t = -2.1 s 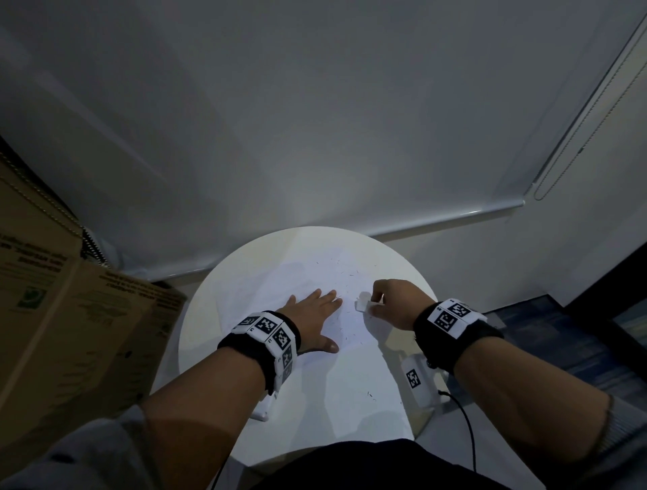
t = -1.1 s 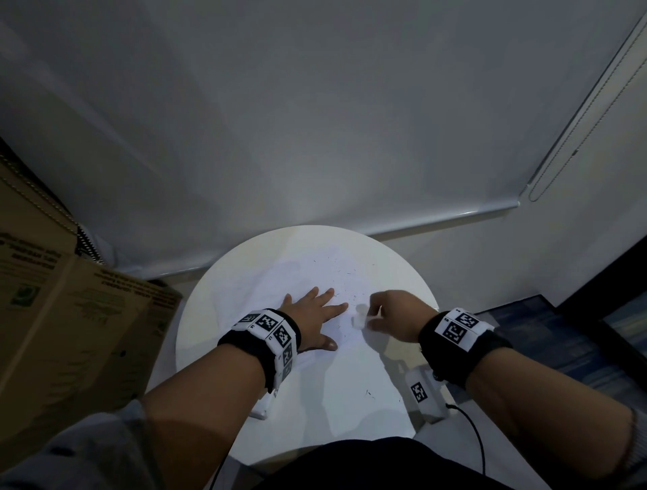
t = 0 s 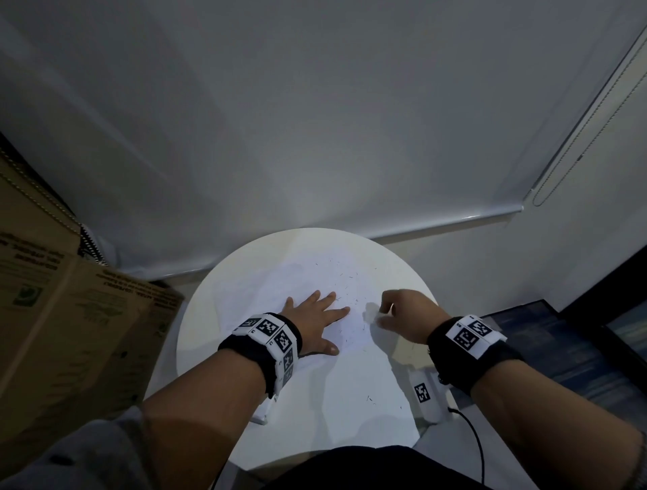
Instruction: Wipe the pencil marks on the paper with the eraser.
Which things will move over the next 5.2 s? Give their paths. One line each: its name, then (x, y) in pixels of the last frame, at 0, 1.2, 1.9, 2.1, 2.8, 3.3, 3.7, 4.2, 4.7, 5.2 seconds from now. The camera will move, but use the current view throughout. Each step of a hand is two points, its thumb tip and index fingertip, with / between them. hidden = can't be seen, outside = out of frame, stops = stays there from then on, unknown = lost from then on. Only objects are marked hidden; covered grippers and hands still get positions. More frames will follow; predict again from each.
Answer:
small white eraser: (373, 318) (358, 317) (346, 327) (347, 319) (351, 341) (364, 324) (368, 337) (374, 312) (399, 349) (372, 315)
white sheet of paper: (293, 310) (293, 310) (293, 310) (293, 310) (293, 310) (293, 310) (293, 310) (295, 312) (312, 334) (311, 342)
left hand: (335, 348)/(345, 305) (336, 349)/(339, 299) (337, 355)/(338, 298) (336, 357)/(337, 297) (337, 356)/(337, 297) (336, 357)/(338, 298) (338, 355)/(338, 298) (339, 357)/(339, 298) (338, 340)/(336, 291) (326, 350)/(317, 289)
right hand: (378, 319)/(384, 315) (363, 314)/(367, 309) (353, 326)/(359, 321) (353, 319)/(358, 315) (359, 337)/(362, 331) (370, 321)/(374, 317) (377, 333)/(379, 329) (378, 313)/(377, 305) (404, 346)/(394, 338) (371, 315)/(368, 302)

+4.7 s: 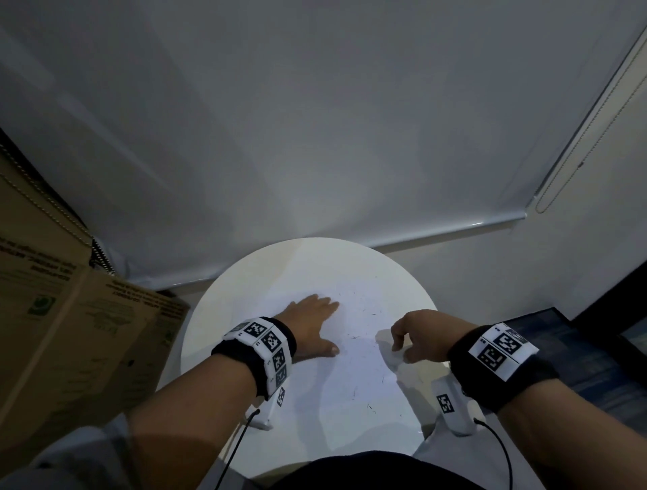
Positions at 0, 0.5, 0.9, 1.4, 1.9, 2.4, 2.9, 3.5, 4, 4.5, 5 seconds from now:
small white eraser: (398, 357) (371, 323) (337, 324) (347, 298) (334, 320) (355, 303) (346, 326) (338, 327) (334, 323) (344, 321) (342, 346)
left hand: (338, 348)/(336, 299) (326, 358)/(317, 298) stops
right hand: (403, 354)/(394, 346) (370, 323)/(367, 310) (345, 323)/(346, 318) (353, 297)/(356, 296) (342, 318)/(344, 312) (357, 307)/(357, 294) (353, 325)/(351, 320) (344, 325)/(343, 318) (340, 321)/(338, 316) (349, 320)/(348, 313) (349, 341)/(348, 334)

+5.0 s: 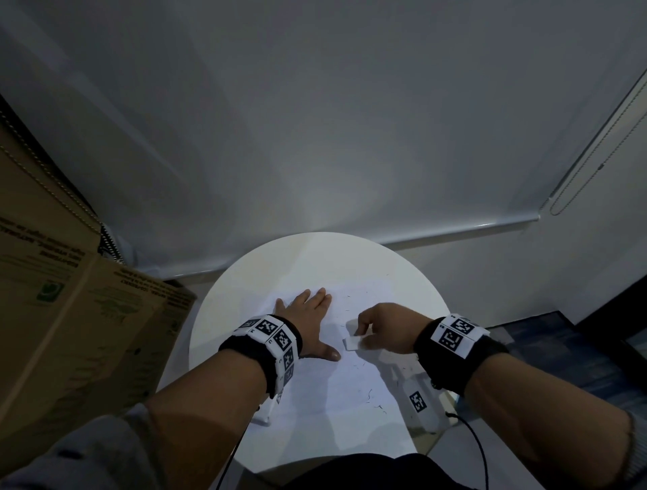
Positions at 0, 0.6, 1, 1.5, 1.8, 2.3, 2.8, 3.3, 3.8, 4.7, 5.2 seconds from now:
small white eraser: (353, 343) (351, 350) (358, 320) (339, 329) (339, 337) (361, 319) (363, 318) (372, 312) (360, 336) (381, 310) (358, 331)
white sheet of paper: (319, 349) (319, 349) (319, 349) (319, 349) (319, 349) (320, 350) (331, 353) (336, 353) stops
left hand: (339, 356)/(328, 293) (337, 356)/(328, 293) (338, 356)/(328, 293) (339, 355)/(328, 293) (339, 356)/(328, 293) (338, 355)/(328, 294) (334, 362)/(332, 299) (336, 362)/(332, 299) (337, 361)/(332, 298) (350, 354)/(344, 296) (351, 354)/(344, 295)
right hand: (360, 339)/(358, 332) (357, 346)/(354, 340) (365, 319)/(362, 313) (346, 325)/(345, 320) (346, 335)/(346, 328) (368, 315)/(367, 311) (372, 315)/(371, 310) (379, 310)/(377, 306) (369, 333)/(369, 326) (387, 309)/(387, 310) (365, 329)/(365, 324)

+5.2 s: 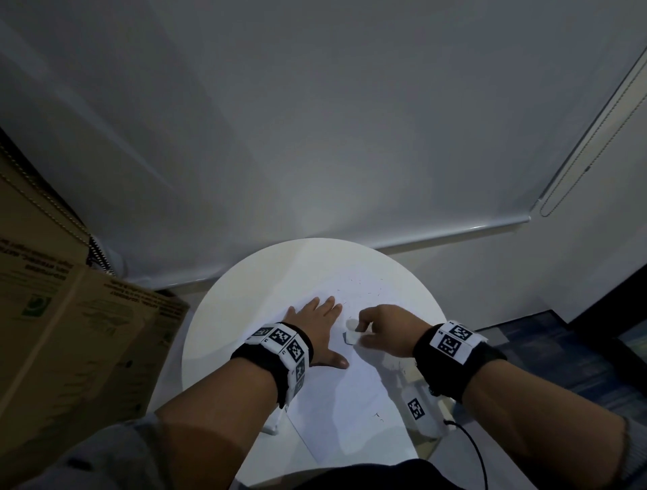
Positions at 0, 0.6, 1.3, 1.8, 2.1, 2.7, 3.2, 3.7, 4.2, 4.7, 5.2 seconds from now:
small white eraser: (354, 337) (353, 340) (359, 330) (369, 326) (363, 326) (355, 308) (356, 302) (349, 327) (358, 310) (346, 331) (351, 338)
left hand: (347, 362)/(339, 301) (347, 361)/(339, 301) (340, 373)/(338, 310) (328, 372)/(327, 306) (332, 370)/(335, 303) stops
right hand: (360, 336)/(360, 330) (360, 337)/(359, 330) (364, 328)/(364, 322) (375, 313)/(379, 316) (372, 325)/(378, 317) (361, 308)/(361, 307) (362, 301)/(363, 301) (359, 326)/(359, 324) (364, 308)/(364, 306) (355, 326)/(353, 322) (361, 336)/(361, 334)

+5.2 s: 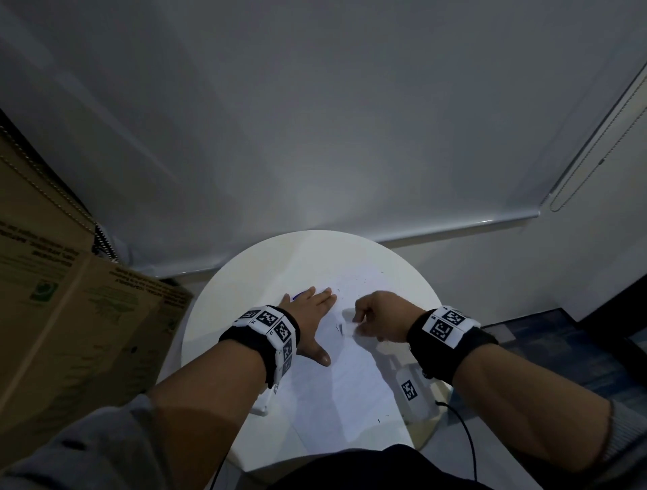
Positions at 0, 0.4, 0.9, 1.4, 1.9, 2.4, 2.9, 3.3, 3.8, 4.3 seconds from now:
small white eraser: (349, 329) (352, 340) (359, 317) (350, 343) (351, 316) (365, 341) (368, 321) (355, 346) (377, 321) (374, 308)
left hand: (327, 361)/(333, 293) (327, 361)/(333, 293) (327, 362)/(333, 294) (327, 361)/(333, 293) (329, 361)/(333, 293) (328, 361)/(332, 293) (327, 361)/(332, 293) (327, 361)/(333, 293) (326, 360)/(332, 294) (304, 339)/(316, 286)
right hand: (359, 328)/(359, 326) (362, 337)/(360, 335) (365, 316)/(367, 312) (358, 339)/(355, 335) (356, 317)/(355, 312) (372, 337)/(370, 333) (376, 323)/(373, 319) (364, 343)/(359, 337) (383, 320)/(382, 315) (378, 307)/(382, 308)

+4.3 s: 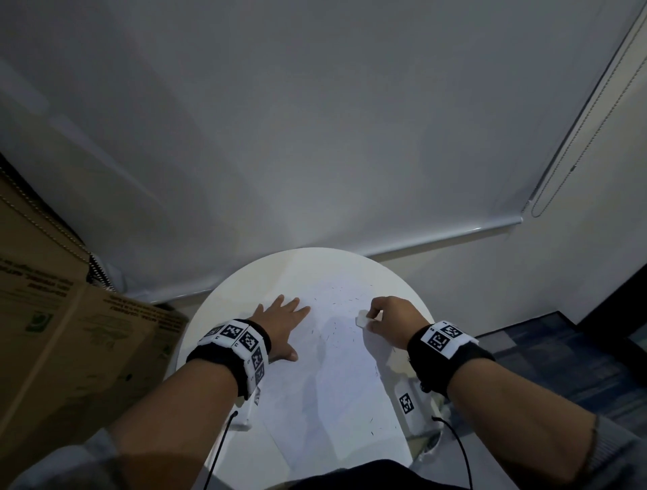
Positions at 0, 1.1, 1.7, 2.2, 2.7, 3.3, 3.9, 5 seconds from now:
small white eraser: (364, 321) (356, 326) (358, 338) (360, 341) (345, 341) (356, 359) (350, 346) (357, 317)
white sheet of paper: (323, 372) (319, 370) (317, 370) (317, 370) (317, 370) (317, 370) (317, 370) (312, 362)
left hand: (297, 356)/(307, 303) (326, 381)/(335, 317) (324, 382)/(335, 317) (324, 382)/(335, 317) (325, 382)/(334, 317) (326, 382)/(335, 317) (325, 382)/(334, 317) (332, 374)/(336, 314)
right hand: (368, 320)/(372, 320) (365, 323)/(363, 320) (365, 335)/(363, 331) (367, 341)/(365, 336) (353, 337)/(351, 331) (364, 354)/(361, 349) (357, 342)/(356, 338) (364, 314)/(361, 310)

